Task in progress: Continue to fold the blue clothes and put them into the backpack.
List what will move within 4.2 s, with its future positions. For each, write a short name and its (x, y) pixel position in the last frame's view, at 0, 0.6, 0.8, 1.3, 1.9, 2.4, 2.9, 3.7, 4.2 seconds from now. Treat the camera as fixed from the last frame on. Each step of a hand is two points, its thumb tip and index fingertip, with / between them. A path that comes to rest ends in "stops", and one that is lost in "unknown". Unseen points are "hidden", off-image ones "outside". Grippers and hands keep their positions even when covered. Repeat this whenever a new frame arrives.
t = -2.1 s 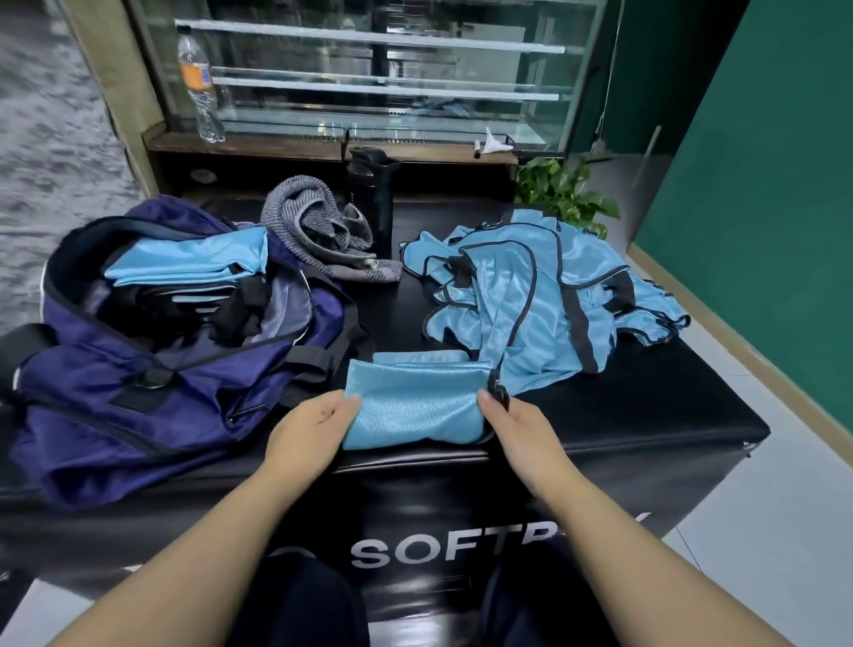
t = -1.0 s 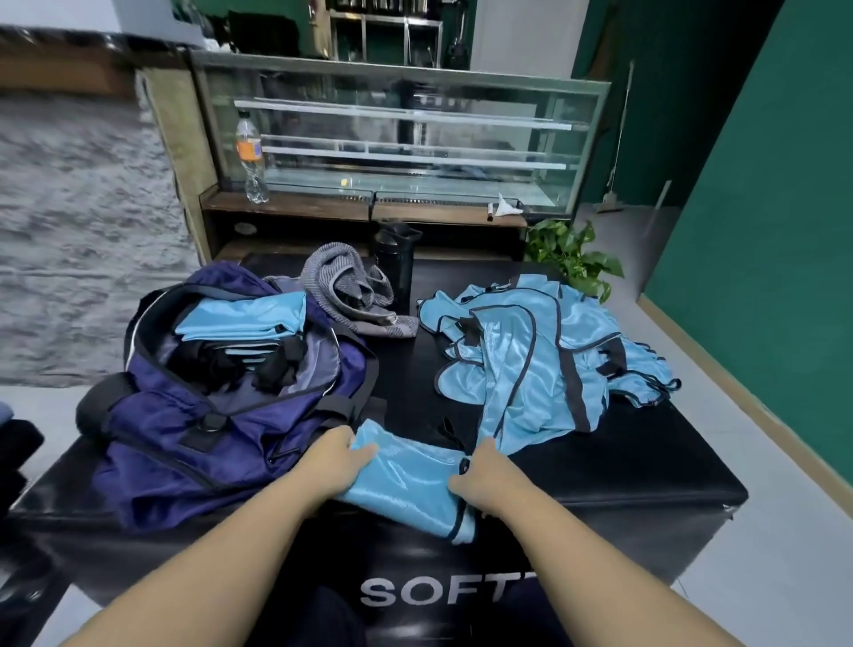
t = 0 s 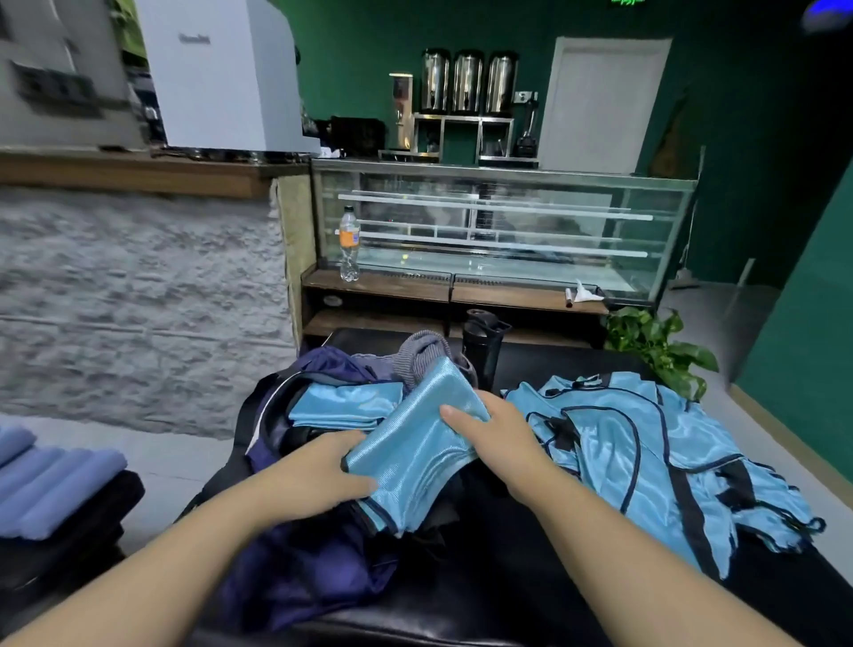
light blue sports vest: (416, 447) (359, 404) (342, 389) (344, 403) (362, 397) (349, 403) stops
light blue sports vest: (633, 460) (633, 460) (633, 460) (633, 460) (633, 460) (633, 460) (633, 460) (631, 477) (606, 499)
left hand: (382, 488)/(390, 464) (319, 374)/(327, 382) (298, 358)/(303, 377) (305, 383)/(310, 383) (350, 383)/(339, 379) (352, 454)/(363, 402) (361, 445)/(372, 391) (476, 565)/(478, 510) (595, 637)/(552, 526)
right hand: (441, 405)/(437, 408) (403, 403)/(417, 399) (387, 382)/(382, 381) (391, 409)/(372, 402) (394, 404)/(378, 401) (359, 427)/(376, 401) (416, 446)/(411, 410) (619, 576)/(632, 585) (564, 579)/(554, 547)

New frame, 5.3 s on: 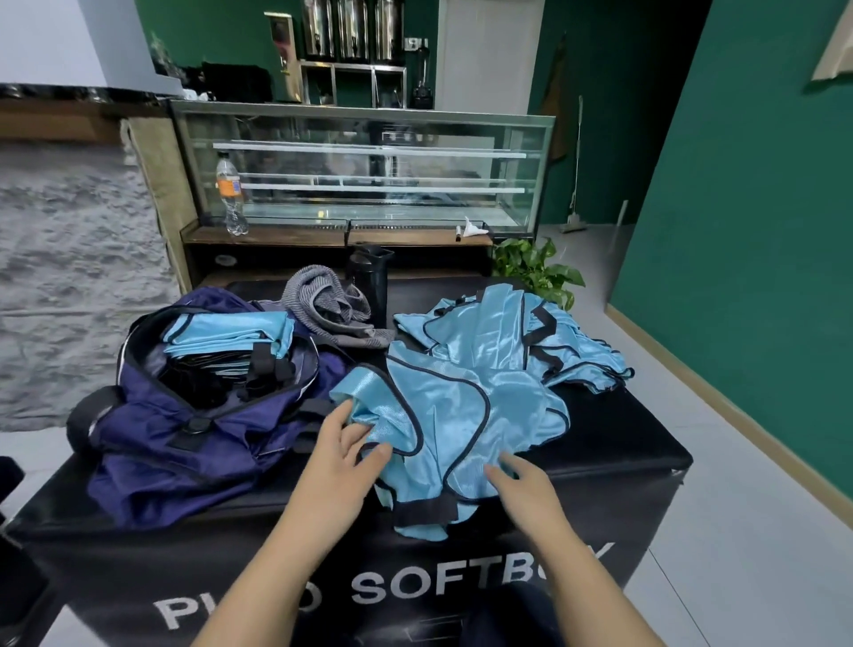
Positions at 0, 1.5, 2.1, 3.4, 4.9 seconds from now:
light blue sports vest: (446, 427) (408, 469) (390, 474) (389, 511) (399, 550)
left hand: (386, 445)/(364, 395) (403, 450)/(395, 415) (345, 403)/(347, 433) (351, 446)/(341, 390) (365, 437)/(335, 446)
right hand: (486, 465)/(495, 454) (450, 395)/(434, 400) (456, 385)/(454, 311) (427, 420)/(413, 365) (422, 411)/(417, 421)

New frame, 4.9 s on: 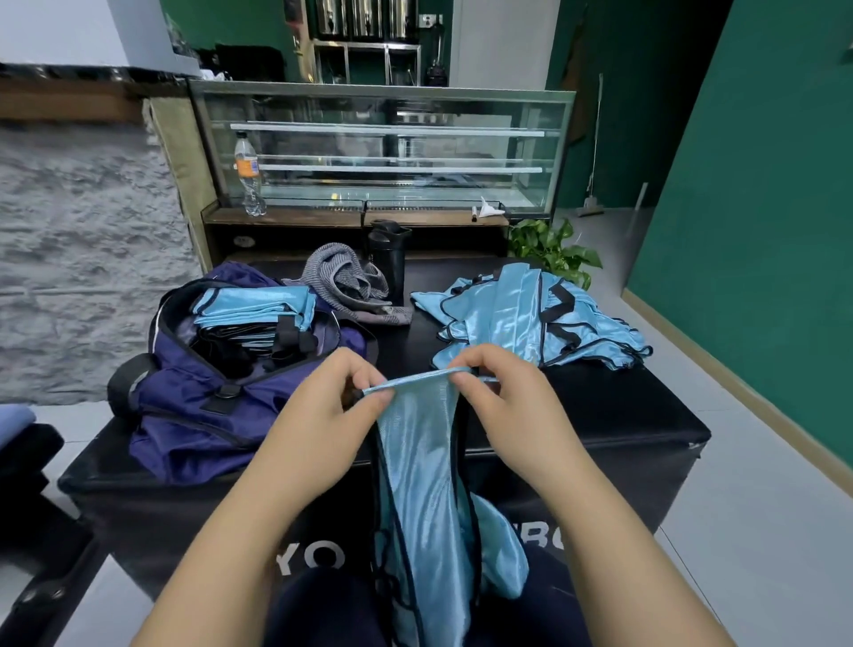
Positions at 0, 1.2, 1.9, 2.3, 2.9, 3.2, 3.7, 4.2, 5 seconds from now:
light blue sports vest: (426, 500) (411, 526) (446, 520) (422, 484) (413, 508) (417, 518) (410, 521) (413, 520) (438, 526)
left hand: (394, 394)/(367, 398) (359, 373)/(348, 391) (469, 429)/(438, 465) (426, 415)/(424, 342) (394, 411)/(395, 377) (391, 411)/(403, 417) (353, 360)/(397, 386) (373, 374)/(419, 374) (437, 443)/(460, 451)
right hand: (448, 371)/(445, 378) (487, 435)/(483, 436) (446, 368)/(449, 359) (459, 373)/(432, 407) (454, 413)/(445, 390) (467, 406)/(473, 415) (429, 427)/(413, 430) (431, 420)/(444, 439) (468, 402)/(455, 391)

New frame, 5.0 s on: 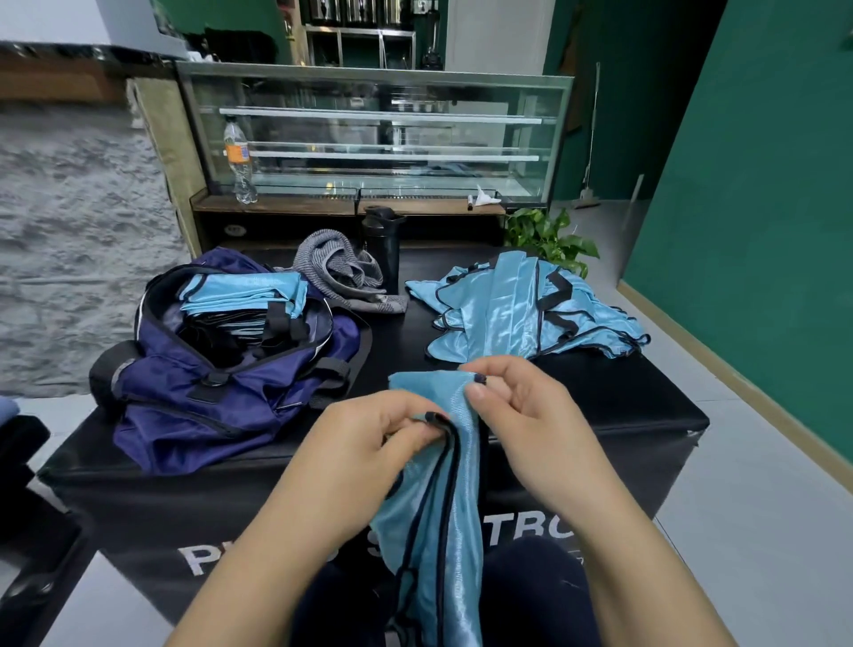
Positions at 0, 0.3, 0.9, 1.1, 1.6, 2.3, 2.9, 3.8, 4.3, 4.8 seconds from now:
light blue sports vest: (433, 514) (420, 520) (425, 500) (429, 501) (409, 408) (425, 347) (496, 353) (484, 389) (473, 399) (452, 423)
left hand: (432, 428)/(456, 436) (440, 420)/(442, 434) (410, 420)/(397, 427) (411, 419)/(398, 426) (438, 257)/(425, 257) (408, 45)/(398, 107) (436, 395)/(421, 380) (429, 349)/(391, 354) (413, 364)/(378, 357) (407, 402)/(421, 411)
right hand: (464, 386)/(451, 374) (445, 405)/(413, 397) (474, 391)/(463, 386) (476, 391)/(462, 387) (503, 251)/(477, 249) (428, 41)/(426, 93) (560, 64)/(544, 101) (582, 114)/(570, 145) (568, 162)/(563, 186) (520, 202)/(512, 220)

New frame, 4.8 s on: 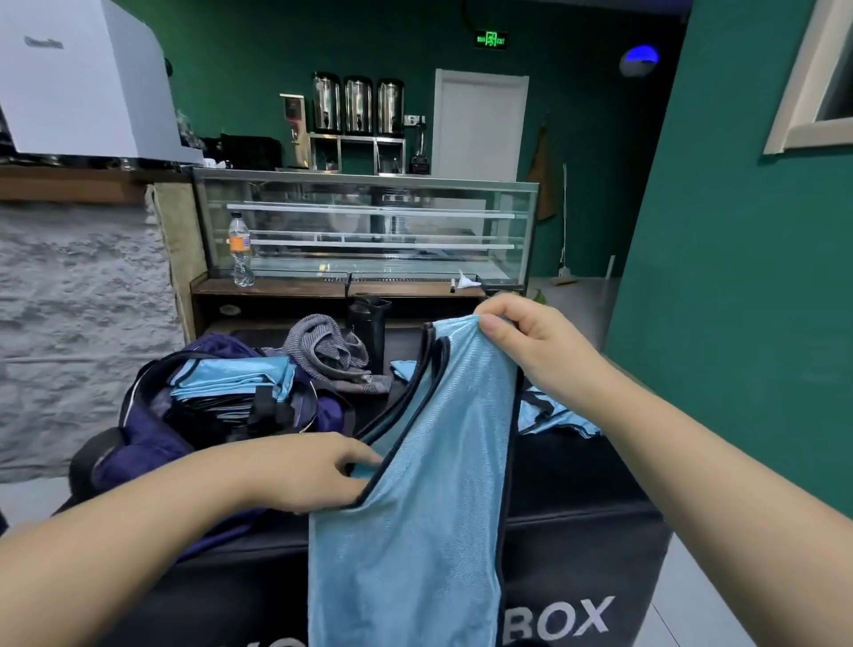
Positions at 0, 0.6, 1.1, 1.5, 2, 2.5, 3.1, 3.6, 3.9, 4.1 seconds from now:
light blue sports vest: (420, 514) (396, 493) (418, 507) (426, 517) (378, 507) (371, 507) (383, 513) (406, 517) (398, 513) (404, 518)
left hand: (379, 493)/(393, 501) (329, 423)/(342, 434) (443, 428)/(434, 386) (430, 371)/(450, 380) (384, 339)/(412, 353) (364, 364)/(380, 375) (383, 362)/(389, 381) (385, 379)/(382, 373) (377, 365)/(384, 361) (371, 372)/(399, 368)
right hand: (476, 314)/(469, 330) (472, 309)/(464, 325) (439, 324)/(437, 342) (441, 348)/(436, 359) (452, 388)/(439, 366) (463, 415)/(432, 377) (457, 370)/(448, 372) (470, 364)/(457, 363) (463, 364)/(453, 356) (452, 382)/(455, 360)

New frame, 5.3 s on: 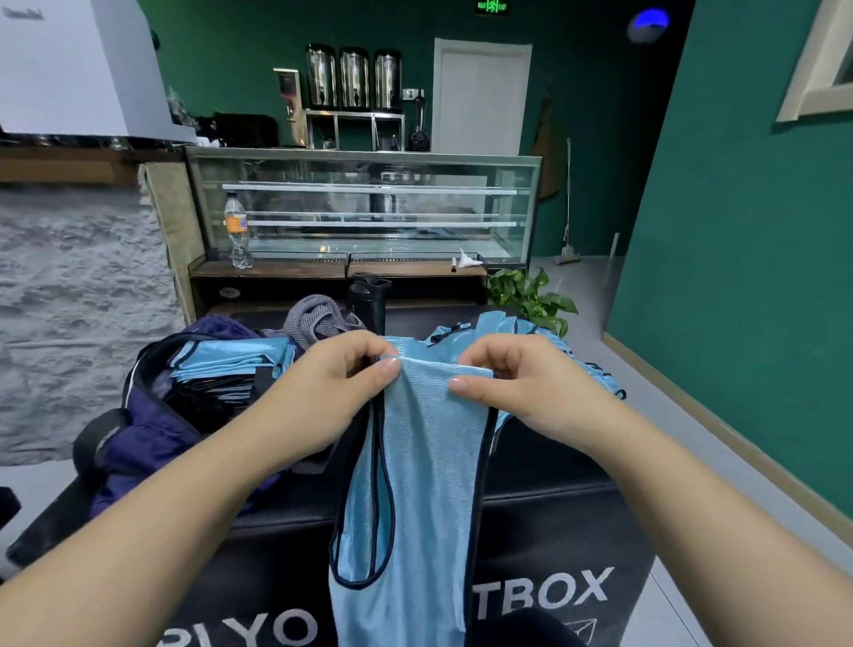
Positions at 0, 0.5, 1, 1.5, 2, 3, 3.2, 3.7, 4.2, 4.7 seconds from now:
light blue sports vest: (416, 504) (417, 504) (419, 501) (412, 490) (423, 493) (423, 403) (409, 395) (401, 393) (397, 421) (392, 456)
left hand: (395, 363)/(398, 375) (419, 360)/(419, 364) (404, 347)/(403, 349) (414, 416)/(395, 397) (376, 443)/(322, 443) (343, 333)/(315, 329) (342, 357)/(352, 361) (354, 357)/(369, 351) (351, 387)/(361, 374) (350, 383)/(357, 373)
right hand: (438, 383)/(452, 387) (447, 386)/(442, 359) (480, 339)/(462, 350) (419, 289)/(424, 316) (519, 241)/(516, 269) (480, 192)/(485, 220) (452, 232)/(461, 251) (430, 272)/(433, 283) (420, 308)/(423, 317) (429, 416)/(439, 415)

